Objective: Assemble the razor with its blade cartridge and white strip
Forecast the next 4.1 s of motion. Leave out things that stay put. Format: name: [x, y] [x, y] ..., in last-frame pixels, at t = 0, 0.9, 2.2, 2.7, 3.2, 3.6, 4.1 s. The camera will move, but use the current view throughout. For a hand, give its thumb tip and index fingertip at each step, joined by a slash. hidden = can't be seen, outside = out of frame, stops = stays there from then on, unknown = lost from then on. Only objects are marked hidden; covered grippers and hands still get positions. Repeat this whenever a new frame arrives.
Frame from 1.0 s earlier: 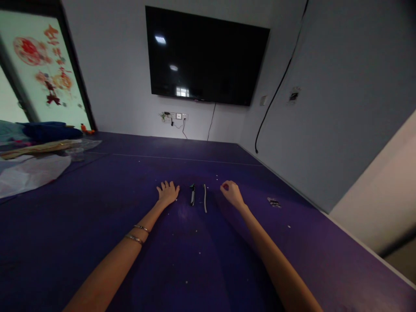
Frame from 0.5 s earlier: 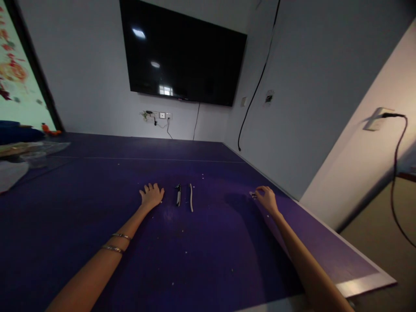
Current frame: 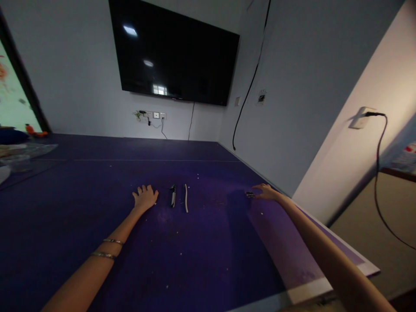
dark pack of blade cartridges: [250, 195] hidden [196, 193] stops
left hand: [156, 191]/[150, 187] [156, 192]/[150, 189] [157, 192]/[150, 189] [157, 192]/[150, 189] [156, 190]/[154, 190] [176, 195]/[170, 201] [175, 195]/[172, 201]

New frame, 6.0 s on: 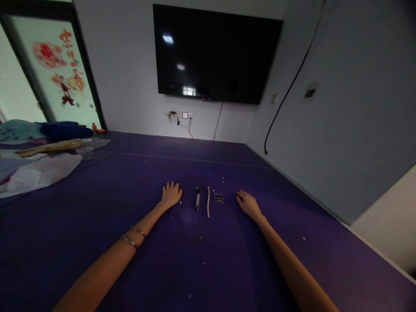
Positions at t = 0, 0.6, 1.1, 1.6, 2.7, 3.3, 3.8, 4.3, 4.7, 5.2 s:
black and silver razor handle: [198, 200] [198, 200] [197, 200] [196, 198] hidden [186, 192] [187, 188] [188, 185] [195, 187] [203, 197]
small black razor head cartridge: [197, 189] [197, 189] [198, 189] [198, 187] hidden [190, 186] [191, 182] [192, 178] [197, 178] [206, 188]
left hand: [180, 189]/[178, 185] [179, 187]/[179, 185] [201, 194]/[196, 194] [201, 192]/[198, 193] unknown

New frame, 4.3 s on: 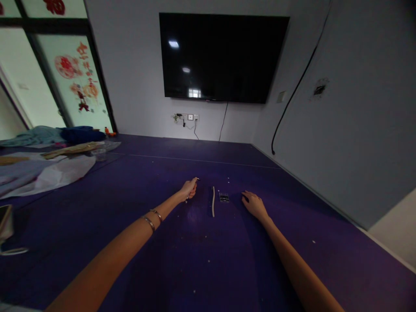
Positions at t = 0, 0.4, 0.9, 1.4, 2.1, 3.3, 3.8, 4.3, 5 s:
black and silver razor handle: [194, 185] [200, 187] [208, 196] [208, 198] [208, 197] [189, 175] [190, 178] [196, 183] [211, 187]
white toothbrush-like strip: [213, 201] [213, 201] [213, 201] [213, 201] [213, 201] [213, 201] [213, 201] [212, 197] [237, 173]
small black razor head cartridge: [198, 179] [202, 179] [211, 188] [211, 188] [211, 189] [202, 186] [200, 187] hidden hidden
left hand: [197, 178]/[195, 187] [202, 183]/[203, 191] [208, 193]/[210, 202] [209, 194]/[211, 203] [210, 194]/[210, 203] [189, 171]/[194, 179] [191, 173]/[195, 181] [198, 179]/[200, 188] [216, 187]/[215, 185]
right hand: [243, 198]/[241, 193] [242, 194]/[239, 189] [217, 188]/[212, 186] [217, 189]/[212, 189] [217, 189]/[213, 189] [203, 186]/[202, 189] [203, 188]/[203, 189] [210, 202]/[215, 204] [246, 183]/[242, 186]

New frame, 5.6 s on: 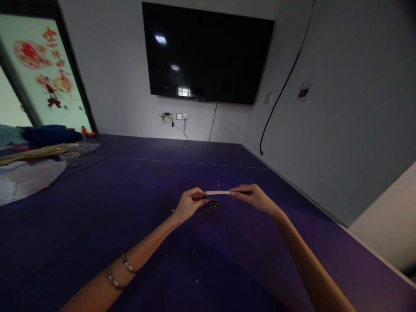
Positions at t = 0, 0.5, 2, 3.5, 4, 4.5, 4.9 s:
left hand: [210, 201]/[205, 199] [210, 207]/[206, 203] stops

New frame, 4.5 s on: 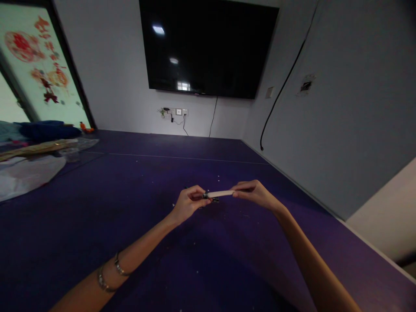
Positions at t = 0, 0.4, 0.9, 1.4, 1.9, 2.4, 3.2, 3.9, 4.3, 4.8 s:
black and silver razor handle: [203, 197] [205, 197] [205, 197] [205, 198] [204, 199] [204, 199] [194, 188] [198, 189] [199, 191] [200, 192]
white toothbrush-like strip: [224, 192] [226, 190] [226, 193] [226, 191] [223, 192] [221, 192] [229, 173] [214, 214] [216, 213] [217, 208]
left hand: [211, 202]/[207, 198] [211, 202]/[207, 199] [213, 204]/[208, 200] [213, 204]/[209, 201] [212, 204]/[208, 201] [211, 203]/[208, 200] [202, 190]/[200, 189] [199, 187]/[204, 190] [201, 189]/[206, 193] [202, 190]/[207, 193]
right hand: [234, 194]/[229, 193] [235, 193]/[230, 192] [235, 195]/[230, 193] [235, 195]/[230, 193] [233, 194]/[228, 192] [232, 193]/[227, 191] [230, 181]/[227, 180] [216, 218]/[212, 233] stops

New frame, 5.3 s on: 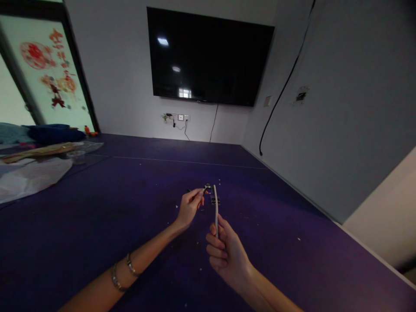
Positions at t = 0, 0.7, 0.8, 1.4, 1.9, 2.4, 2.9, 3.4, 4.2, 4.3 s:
white toothbrush-like strip: [216, 211] [218, 208] [216, 210] [214, 214] [216, 211] [216, 208] [228, 188] [230, 175] [227, 193] [225, 194]
right hand: [217, 217]/[216, 232] [217, 215]/[216, 229] [216, 216]/[215, 229] [216, 218]/[214, 232] [216, 217]/[215, 232] [216, 213]/[216, 228] [227, 194]/[225, 206] [235, 183]/[233, 192] [233, 196]/[234, 206] [233, 197]/[234, 207]

